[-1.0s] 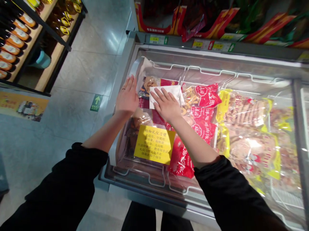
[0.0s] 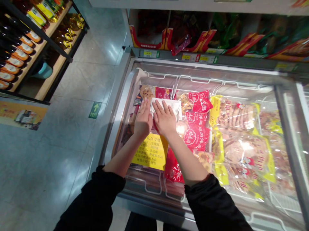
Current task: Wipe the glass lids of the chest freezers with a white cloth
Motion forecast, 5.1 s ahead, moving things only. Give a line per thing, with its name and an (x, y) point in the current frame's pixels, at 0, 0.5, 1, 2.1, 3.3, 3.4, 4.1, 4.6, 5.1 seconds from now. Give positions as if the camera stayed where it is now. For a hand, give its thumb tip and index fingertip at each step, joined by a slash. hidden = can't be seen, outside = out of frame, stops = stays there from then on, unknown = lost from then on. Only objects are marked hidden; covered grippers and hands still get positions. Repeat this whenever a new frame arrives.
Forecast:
white cloth: (167, 111) (175, 113) (187, 113) (193, 108) (208, 111) (209, 116) (211, 117) (214, 113) (216, 112)
left hand: (147, 113)/(149, 99) (154, 115)/(152, 104) (153, 116)/(152, 103) (153, 116)/(152, 103) (174, 118)/(174, 105) stops
right hand: (154, 113)/(152, 102) (164, 117)/(161, 105) (175, 114)/(175, 102) (182, 110)/(180, 99) (196, 114)/(193, 103) (198, 118)/(196, 106) (200, 119)/(197, 107) (203, 116)/(199, 104) (205, 115)/(201, 103)

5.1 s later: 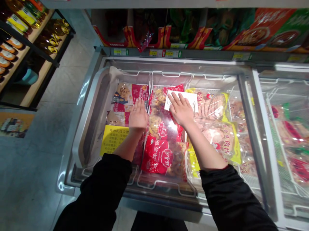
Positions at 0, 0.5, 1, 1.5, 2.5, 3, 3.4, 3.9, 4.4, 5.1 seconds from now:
white cloth: (181, 102) (182, 105) (183, 112) (189, 113) (192, 108) (195, 108) (197, 119) (208, 110) (202, 106) (214, 109)
left hand: (144, 111)/(143, 100) (144, 111)/(143, 100) (145, 110)/(143, 99) (144, 111)/(142, 100) (172, 114)/(172, 102) stops
right hand: (171, 105)/(168, 95) (171, 109)/(169, 98) (172, 115)/(171, 103) (178, 115)/(177, 104) (181, 113)/(177, 102) (184, 112)/(180, 102) (186, 120)/(183, 108) (196, 113)/(193, 102) (192, 109)/(188, 99) (202, 111)/(199, 101)

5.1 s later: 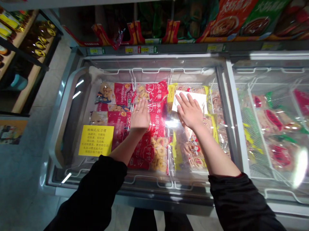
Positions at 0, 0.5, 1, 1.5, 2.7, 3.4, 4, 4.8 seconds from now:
white cloth: (190, 103) (190, 104) (191, 111) (196, 112) (222, 114) (222, 114) (220, 119) (219, 114)
left hand: (147, 111)/(148, 99) (147, 111)/(147, 99) (147, 111)/(148, 98) (148, 111)/(148, 99) (185, 118)/(184, 106) stops
right hand: (178, 106)/(176, 95) (178, 109)/(174, 98) (179, 114)/(176, 103) (185, 116)/(182, 105) (209, 117)/(206, 106) (208, 117)/(205, 105) (208, 122)/(203, 110) (207, 119)/(202, 107)

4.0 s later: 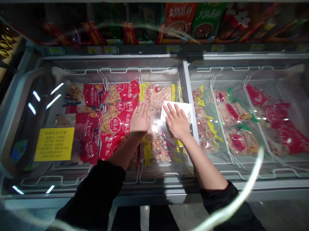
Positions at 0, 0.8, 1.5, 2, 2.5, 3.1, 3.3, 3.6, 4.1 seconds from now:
white cloth: (177, 113) (176, 109) (176, 114) (173, 119) (177, 129) (180, 129) (178, 114) (175, 126) (168, 126)
left hand: (146, 114)/(147, 103) (147, 114)/(148, 103) (147, 115)/(149, 104) (147, 130)/(150, 118) (147, 131)/(149, 117) (147, 131)/(149, 117) (148, 130)/(149, 117) (148, 131)/(150, 118) (125, 128)/(128, 115)
right hand: (167, 117)/(164, 106) (166, 114)/(163, 103) (168, 118)/(165, 107) (163, 124)/(160, 113) (167, 134)/(164, 122) (170, 133)/(167, 120) (169, 118)/(166, 107) (166, 129)/(163, 116) (158, 131)/(155, 118)

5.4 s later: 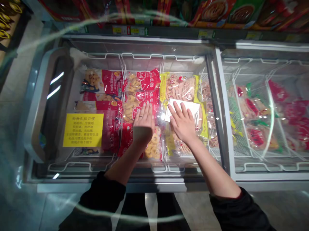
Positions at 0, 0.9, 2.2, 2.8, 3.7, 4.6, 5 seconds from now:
white cloth: (182, 112) (176, 98) (159, 104) (156, 100) (135, 99) (138, 98) (123, 105)
left hand: (150, 118)/(152, 104) (133, 115)/(137, 99) (130, 114)/(135, 100) (112, 111)/(113, 96) (113, 111)/(113, 97) (112, 111)/(114, 98) (98, 114)/(102, 101)
right hand: (171, 117)/(168, 104) (164, 102)/(162, 91) (149, 109)/(148, 96) (146, 104)/(147, 93) (125, 106)/(120, 95) (127, 102)/(127, 90) (114, 110)/(112, 98)

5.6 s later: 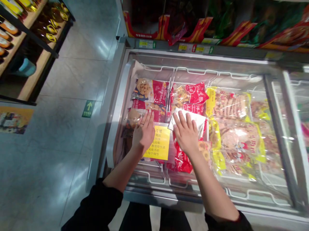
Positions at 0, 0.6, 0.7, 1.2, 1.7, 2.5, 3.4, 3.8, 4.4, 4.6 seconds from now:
white cloth: (186, 122) (183, 121) (178, 118) (176, 119) (173, 121) (153, 112) (152, 115) (143, 110) (143, 112) (145, 120)
left hand: (152, 126)/(154, 113) (152, 126)/(154, 113) (151, 126)/(154, 113) (152, 127)/(154, 113) (150, 126)/(153, 113) (130, 115)/(133, 100) (121, 117)/(126, 101) stops
right hand: (175, 126)/(173, 114) (172, 124)/(171, 111) (167, 121)/(165, 109) (165, 122)/(164, 110) (162, 124)/(161, 111) (143, 117)/(140, 106) (142, 120)/(139, 108) (133, 114)/(131, 103) (132, 115)/(131, 104) (133, 124)/(133, 112)

